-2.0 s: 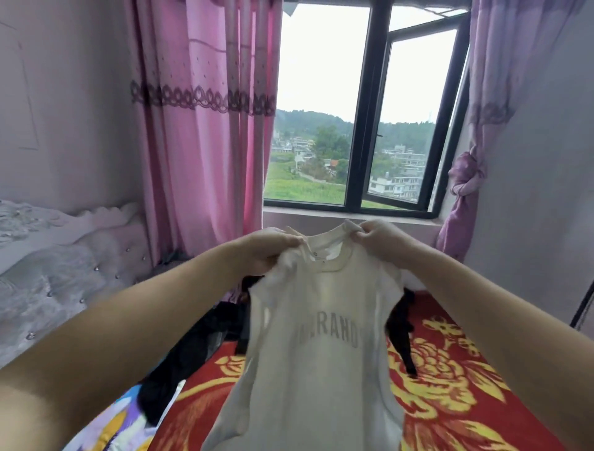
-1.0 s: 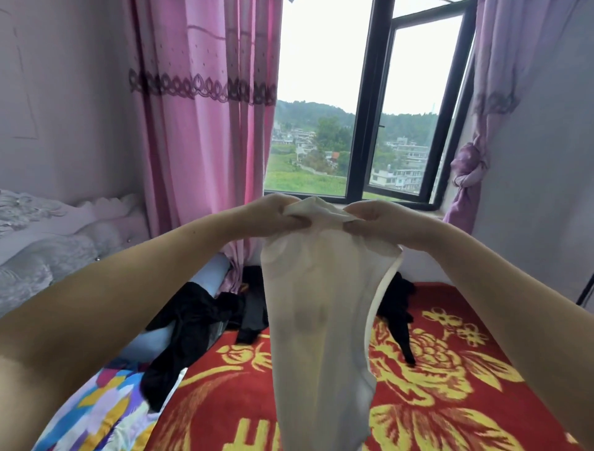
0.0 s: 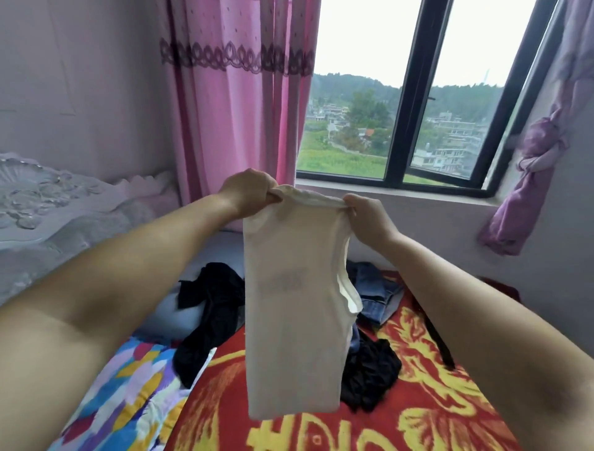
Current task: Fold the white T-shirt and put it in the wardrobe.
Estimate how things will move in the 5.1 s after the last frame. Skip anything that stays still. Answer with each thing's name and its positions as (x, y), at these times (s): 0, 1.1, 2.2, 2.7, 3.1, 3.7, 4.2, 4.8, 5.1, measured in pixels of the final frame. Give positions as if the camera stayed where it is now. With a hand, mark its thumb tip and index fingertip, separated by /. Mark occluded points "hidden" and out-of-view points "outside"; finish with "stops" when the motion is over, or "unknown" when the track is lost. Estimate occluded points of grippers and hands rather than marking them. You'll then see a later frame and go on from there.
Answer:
white sleeveless T-shirt: (295, 305) outside (287, 430) outside outside outside outside outside outside
left hand: (284, 196)/(270, 203) outside outside outside outside outside outside outside outside
right hand: (355, 210)/(342, 216) outside outside outside outside outside outside outside outside/(298, 447)

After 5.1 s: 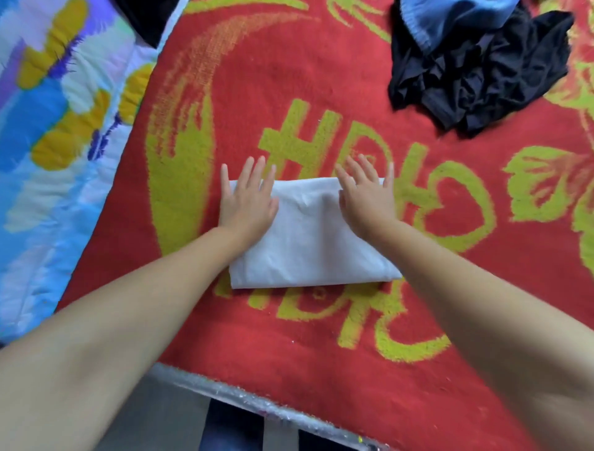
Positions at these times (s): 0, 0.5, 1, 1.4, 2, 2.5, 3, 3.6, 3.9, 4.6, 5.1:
white sleeveless T-shirt: (311, 232) (311, 236) (311, 229) (308, 219) outside hidden hidden hidden hidden outside outside
left hand: (273, 201)/(269, 170) (271, 215)/(261, 187) (274, 298)/(286, 248) (258, 249)/(288, 216) outside unknown
right hand: (345, 192)/(339, 168) (358, 211)/(360, 187) (349, 284)/(324, 248) (354, 238)/(326, 212) outside unknown

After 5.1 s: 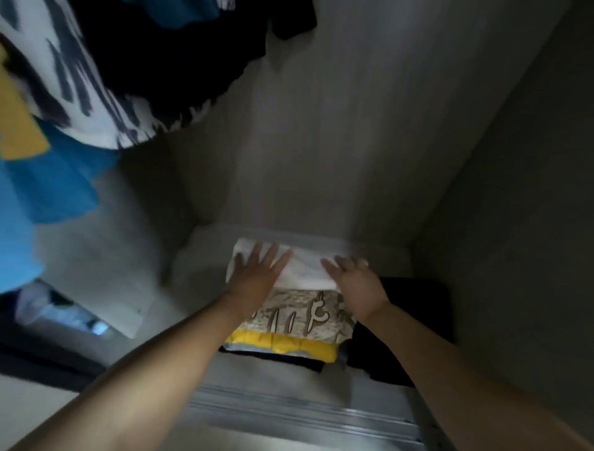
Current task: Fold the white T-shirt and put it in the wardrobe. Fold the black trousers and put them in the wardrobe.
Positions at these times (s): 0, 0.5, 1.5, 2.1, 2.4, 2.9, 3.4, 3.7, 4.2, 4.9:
white sleeveless T-shirt: (299, 268) (295, 291) hidden hidden hidden hidden hidden hidden hidden hidden
left hand: (264, 280)/(288, 247) (251, 330)/(281, 295) unknown
right hand: (344, 285)/(323, 255) (326, 339)/(309, 301) unknown

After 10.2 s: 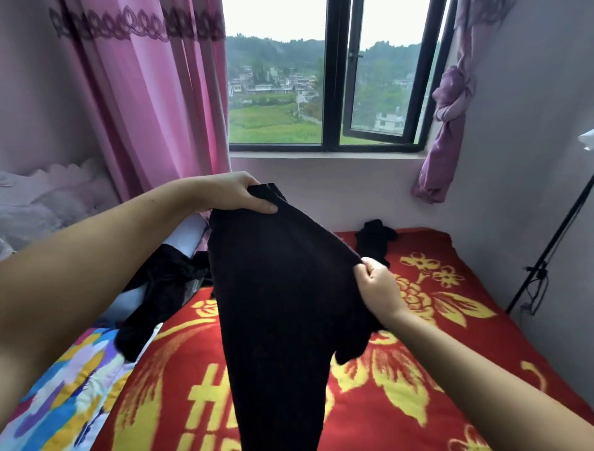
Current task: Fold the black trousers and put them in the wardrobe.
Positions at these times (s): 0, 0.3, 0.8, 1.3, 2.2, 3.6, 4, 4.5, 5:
black short-sleeved top: (283, 312) (306, 314) (318, 244) (368, 324) (349, 410) (350, 408) (350, 408) (355, 373) (356, 373)
left hand: (277, 210)/(274, 214) (279, 214)/(275, 220) (275, 148)/(270, 151) (324, 342)/(327, 340) outside outside outside (328, 403)/(323, 381) (315, 440)/(336, 420)
right hand: (357, 266)/(357, 282) (362, 304)/(352, 299) (411, 202)/(405, 199) (460, 336)/(451, 330) outside outside outside (368, 423)/(374, 397) outside/(356, 429)

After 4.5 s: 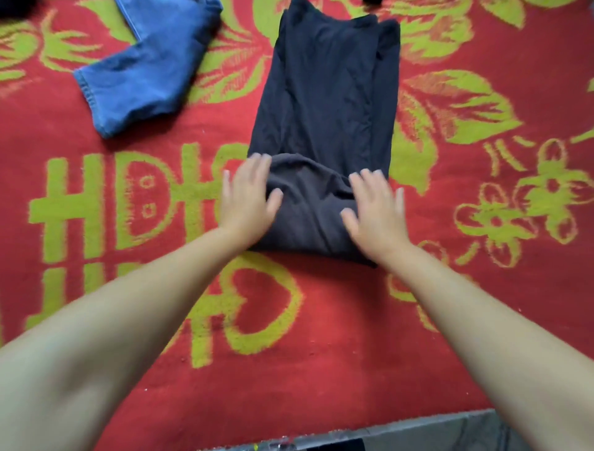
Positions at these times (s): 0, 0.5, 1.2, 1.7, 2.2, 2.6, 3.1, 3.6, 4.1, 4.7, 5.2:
black short-sleeved top: (325, 139) (326, 138) (329, 197) (331, 199) (330, 196) (327, 232) (324, 218) (324, 207) (189, 112) hidden hidden
left hand: (278, 194)/(266, 161) (262, 241)/(293, 210) (284, 196)/(280, 164) (308, 263)/(302, 225) (273, 270)/(310, 236) (265, 214)/(281, 220) (301, 276)/(306, 221) (278, 236)/(304, 198) (96, 171)/(126, 51) unknown
right hand: (344, 211)/(356, 174) (362, 242)/(324, 217) (367, 209)/(364, 183) (337, 263)/(338, 225) (367, 268)/(337, 244) (381, 210)/(355, 202) (339, 275)/(334, 219) (363, 231)/(332, 196) (279, 131)/(196, 35) unknown

